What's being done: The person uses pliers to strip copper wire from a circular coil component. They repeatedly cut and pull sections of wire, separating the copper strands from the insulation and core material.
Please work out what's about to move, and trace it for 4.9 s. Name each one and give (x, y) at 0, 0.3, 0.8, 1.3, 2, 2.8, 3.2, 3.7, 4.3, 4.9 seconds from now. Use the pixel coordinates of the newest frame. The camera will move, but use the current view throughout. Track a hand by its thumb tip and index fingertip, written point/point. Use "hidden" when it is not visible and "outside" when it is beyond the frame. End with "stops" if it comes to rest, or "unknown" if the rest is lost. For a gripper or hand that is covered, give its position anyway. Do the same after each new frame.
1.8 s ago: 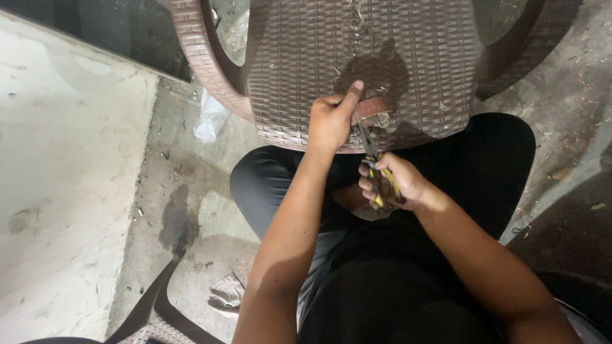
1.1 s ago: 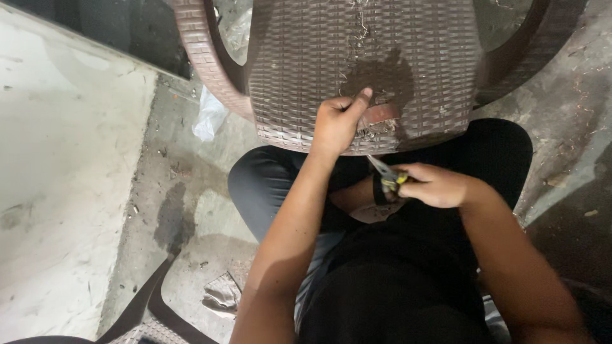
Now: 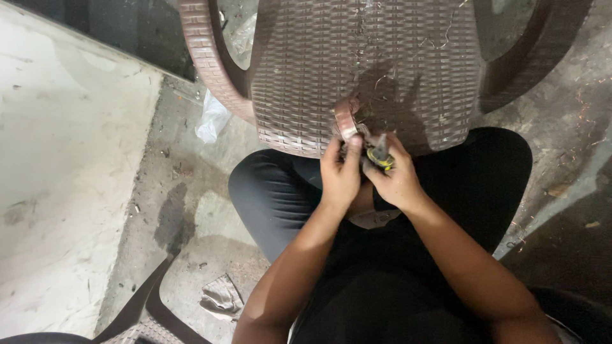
yellow and black needle-nose pliers: (381, 154) (383, 154) (417, 145) (367, 151) (352, 133) (357, 128) (356, 128) stops
circular copper coil component: (348, 119) (344, 114) (320, 90) (335, 99) (339, 102) (342, 107) (342, 105) (337, 105) (336, 108) (342, 105)
left hand: (357, 142)/(359, 135) (347, 128)/(355, 115) (305, 85)/(321, 94) (311, 85)/(323, 110) (317, 96)/(329, 114) (319, 94)/(328, 116) (320, 91)/(327, 114) (313, 89)/(321, 117) (311, 92)/(317, 120) (318, 93)/(324, 121)
right hand: (365, 162)/(368, 139) (364, 161)/(367, 135) (407, 164)/(402, 140) (374, 154)/(359, 155) (356, 136)/(341, 141) (345, 146)/(346, 141) (348, 145)/(355, 139) (348, 145)/(357, 134) (349, 152)/(361, 123) (349, 153)/(359, 137)

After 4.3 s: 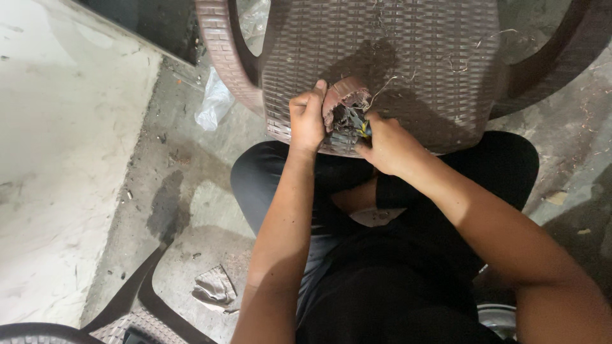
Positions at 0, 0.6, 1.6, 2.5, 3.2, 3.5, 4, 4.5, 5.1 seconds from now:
yellow and black needle-nose pliers: (361, 126) (360, 126) (368, 131) (374, 103) (371, 96) (371, 96) (375, 94) (378, 103) (372, 94)
circular copper coil component: (345, 101) (352, 99) (352, 98) (350, 87) stops
left hand: (320, 84)/(325, 113) (328, 85)/(332, 114) (327, 87)/(341, 111) (338, 80)/(347, 99) (329, 60)/(344, 88) (331, 60)/(346, 88) (328, 60)/(346, 84) (321, 67)/(335, 95) (322, 70)/(338, 97)
right hand: (356, 148)/(369, 119) (355, 149)/(366, 133) (373, 137)/(358, 138) (382, 139)/(390, 99) (388, 95)/(391, 89) (389, 101)/(391, 88) (383, 109)/(392, 87) (387, 122)/(395, 99) (394, 93)/(394, 73)

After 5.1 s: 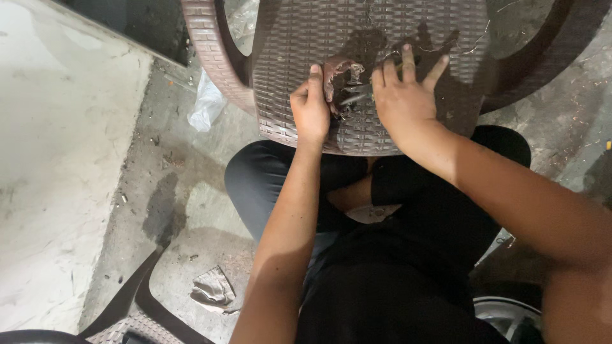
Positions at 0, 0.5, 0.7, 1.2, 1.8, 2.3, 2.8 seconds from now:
yellow and black needle-nose pliers: (363, 92) (370, 94) (380, 96) (384, 94) (390, 101) (381, 139) (376, 131)
left hand: (314, 69)/(330, 96) (313, 64)/(329, 91) (318, 64)/(333, 92) (327, 61)/(335, 93) (321, 68)/(334, 98) (320, 70)/(331, 99) (314, 71)/(327, 96)
right hand: (386, 91)/(384, 71) (382, 114)/(397, 88) (382, 115)/(394, 95) (388, 109)/(398, 97) (394, 118)/(397, 100) (383, 146)/(365, 147) (368, 142)/(369, 148)

